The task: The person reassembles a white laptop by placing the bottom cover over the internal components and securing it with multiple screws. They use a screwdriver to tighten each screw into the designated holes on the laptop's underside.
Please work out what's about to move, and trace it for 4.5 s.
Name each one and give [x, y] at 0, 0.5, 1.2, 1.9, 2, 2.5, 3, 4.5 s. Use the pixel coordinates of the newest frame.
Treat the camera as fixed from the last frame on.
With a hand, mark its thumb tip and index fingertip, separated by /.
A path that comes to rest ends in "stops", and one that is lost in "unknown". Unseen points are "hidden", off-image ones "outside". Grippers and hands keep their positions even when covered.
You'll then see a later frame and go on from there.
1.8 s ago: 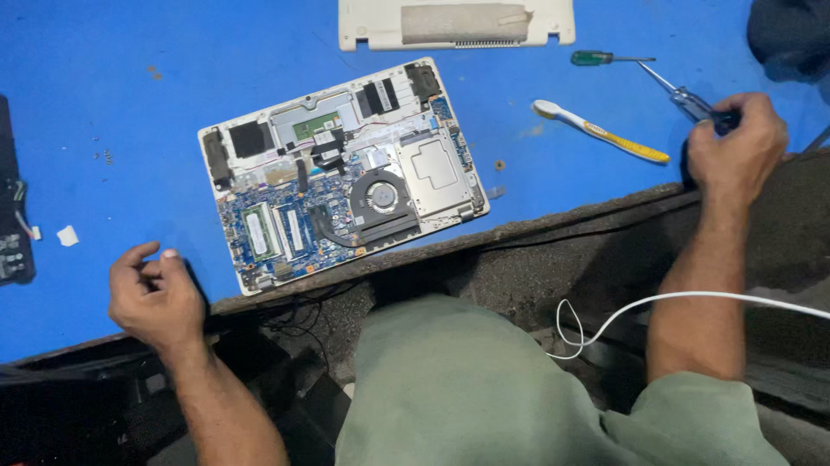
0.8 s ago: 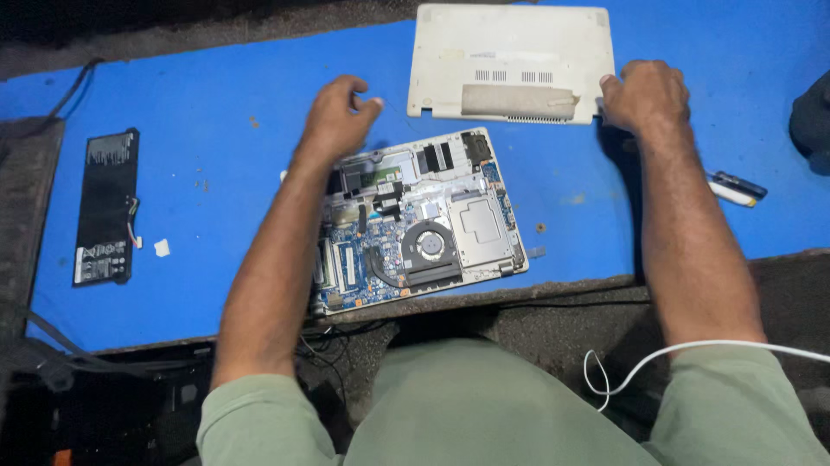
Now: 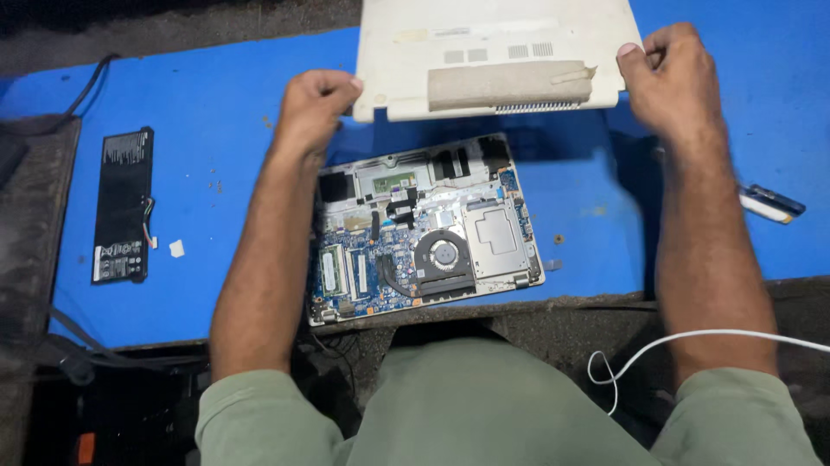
white laptop bottom cover: [495, 39] [403, 226] [390, 234] [398, 236] [398, 236] [396, 233] [385, 233] [291, 360]
white laptop: [412, 228] [412, 228] [412, 228] [412, 228] [412, 228] [412, 228] [375, 233] [438, 223]
left hand: [358, 88]/[360, 87] [243, 303]/[239, 294] [249, 309]/[248, 300] [258, 310]/[257, 301] [259, 310]/[257, 301] [268, 309]/[256, 306] [275, 288]/[256, 274] [268, 255]/[237, 239]
right hand: [627, 50]/[649, 52] [497, 251]/[508, 225] [497, 258]/[492, 232] [497, 255]/[495, 228] [497, 255]/[495, 228] [494, 260]/[493, 233] [486, 232]/[492, 202] [583, 199]/[592, 172]

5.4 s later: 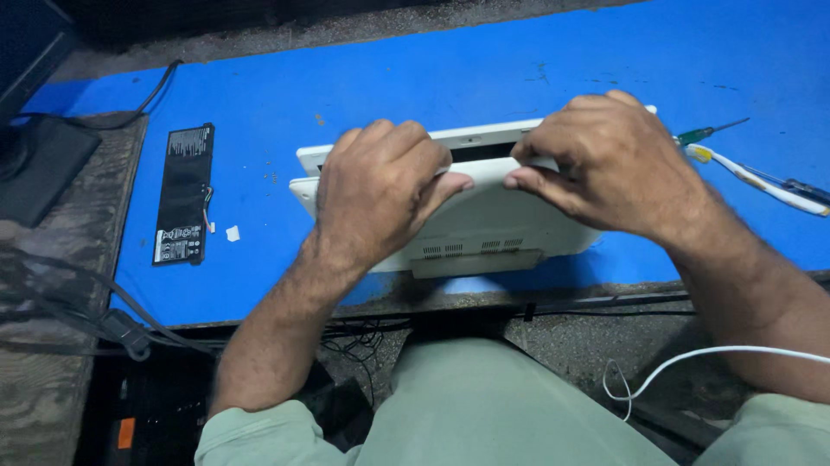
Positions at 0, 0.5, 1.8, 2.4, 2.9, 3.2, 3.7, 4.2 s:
white laptop bottom cover: [475, 217] [462, 195] [465, 203] [454, 203] [463, 185] [490, 140] [460, 160] [407, 201]
white laptop: [475, 201] [462, 186] [460, 198] [452, 193] [463, 171] [484, 123] [467, 146] [404, 189]
left hand: [470, 188]/[439, 169] [377, 104]/[348, 145] [346, 209]/[349, 224] [337, 226]/[337, 236] [327, 234]/[334, 227] [346, 227]/[355, 210] [387, 223]/[373, 202] [309, 178]/[312, 140]
right hand: [513, 181]/[530, 161] [549, 76]/[595, 119] [339, 142]/[388, 141] [606, 73]/[598, 97] [650, 128]/[621, 156] [686, 34]/[687, 67] [413, 62]/[547, 52] [296, 128]/[396, 96]

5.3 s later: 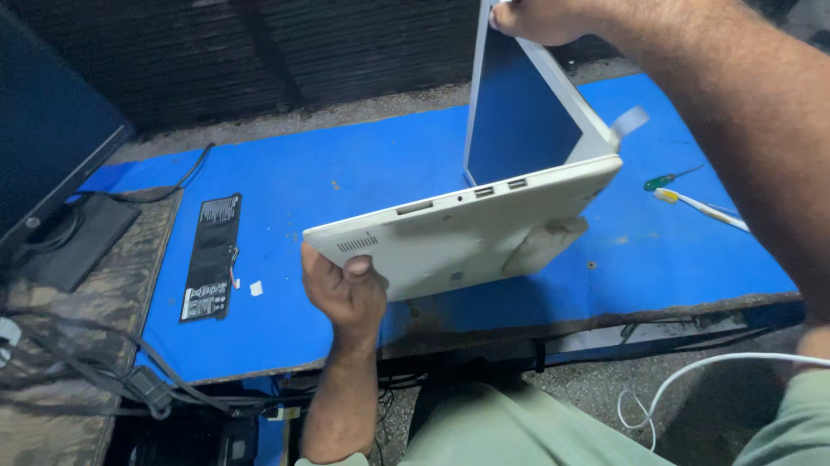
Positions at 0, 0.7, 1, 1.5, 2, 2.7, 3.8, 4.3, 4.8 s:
white laptop bottom cover: [460, 239] [487, 225] [508, 239] [493, 236] [486, 211] [489, 286] [535, 331] [581, 345] [584, 367]
white laptop: [486, 201] [497, 198] [516, 215] [500, 218] [495, 197] [512, 208] [506, 227] [512, 242] [518, 242]
left hand: [357, 267]/[353, 231] [397, 179]/[359, 175] [580, 160]/[545, 121] [566, 155]/[531, 129] [534, 179]/[529, 158] [427, 242]/[446, 216] [379, 367]/[366, 320] [461, 306]/[458, 258] [532, 255]/[534, 208]
right hand: [500, 10]/[525, 5] [593, 163]/[593, 124] [603, 152]/[604, 116] [608, 171]/[613, 99] [562, 188]/[564, 142] [574, 278]/[557, 242] [664, 276]/[687, 228] [672, 284]/[681, 261] [653, 316]/[675, 300]

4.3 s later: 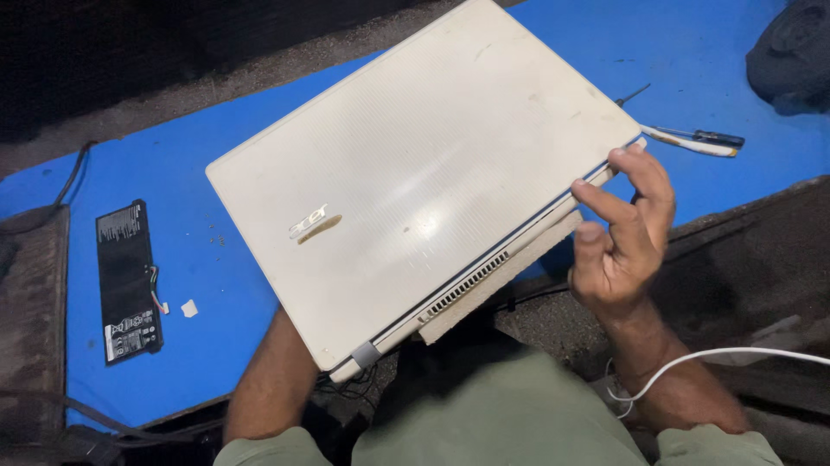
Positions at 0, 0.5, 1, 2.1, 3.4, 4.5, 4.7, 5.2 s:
white laptop bottom cover: [499, 281] [499, 304] [499, 287] [462, 278] [439, 246] [481, 188] [487, 201] [513, 202]
white laptop: [421, 188] [422, 189] [427, 179] [440, 148] [393, 144] [445, 104] [437, 140] [499, 133]
left hand: [379, 263]/[366, 214] [445, 198]/[439, 147] [457, 197]/[454, 149] [438, 222]/[435, 178] [398, 206]/[399, 163] [353, 216]/[361, 170] [350, 223]/[350, 194] [396, 191]/[349, 120]
right hand: [568, 212]/[576, 186] [553, 247]/[571, 228] [549, 227]/[574, 217] [458, 251]/[480, 223] [463, 212]/[471, 194] [644, 65]/[634, 24] [578, 102]/[609, 14] [454, 178]/[492, 104]

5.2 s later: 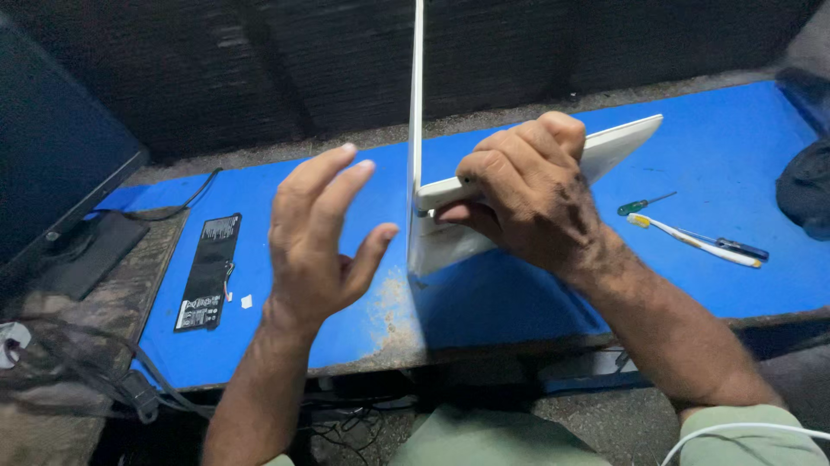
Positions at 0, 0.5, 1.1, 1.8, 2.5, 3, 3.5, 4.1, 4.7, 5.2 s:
white laptop bottom cover: [473, 242] [473, 239] [533, 219] [542, 230] [541, 246] hidden hidden hidden hidden hidden
white laptop: [467, 194] [480, 211] [493, 199] [461, 207] [440, 205] [392, 226] [385, 232] [424, 228] [460, 226] [503, 215]
left hand: [394, 220]/[367, 170] [442, 241]/[426, 222] [513, 224]/[487, 204] [529, 240]/[508, 221] [532, 253]/[515, 226] [392, 281]/[378, 268] [357, 330]/[317, 300] [326, 313]/[318, 286] [235, 311]/[313, 292] [314, 246]/[359, 241]
right hand: [433, 218]/[465, 176] [484, 230]/[521, 175] [522, 224]/[552, 192] [531, 237]/[559, 211] [535, 262]/[558, 234] [493, 249]/[503, 230] [480, 265]/[490, 247] [518, 268]/[590, 207] [501, 274]/[537, 251] [487, 249]/[519, 235]

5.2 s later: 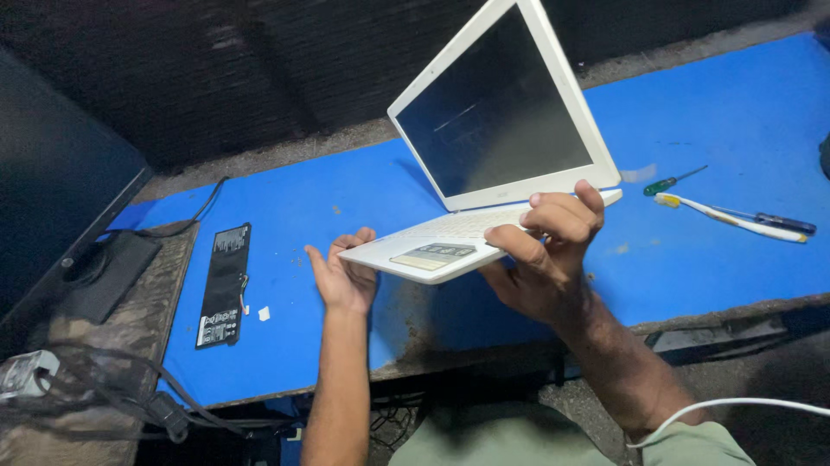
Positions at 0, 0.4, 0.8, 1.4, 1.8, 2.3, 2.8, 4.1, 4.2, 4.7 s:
white laptop bottom cover: hidden hidden [417, 270] [416, 250] [467, 267] [484, 254] [469, 243] [451, 274] stops
white laptop: [486, 201] [443, 193] [441, 215] [434, 212] [459, 244] [481, 247] [469, 246] [452, 276] stops
left hand: [305, 250]/[349, 240] [391, 299]/[346, 267] [372, 286]/[344, 267] [422, 253]/[379, 231] [341, 330]/[251, 332] [385, 316]/[372, 293] [392, 283]/[379, 289] [310, 360]/[296, 363] [298, 374]/[284, 378] [277, 341]/[267, 332]
right hand: [463, 249]/[490, 235] [405, 258]/[399, 250] [494, 253]/[510, 211] [469, 228]/[489, 204] [637, 240]/[645, 229] [641, 241]/[629, 240] [579, 226]/[593, 217] [613, 194]/[587, 168] [567, 197]/[545, 172] unknown

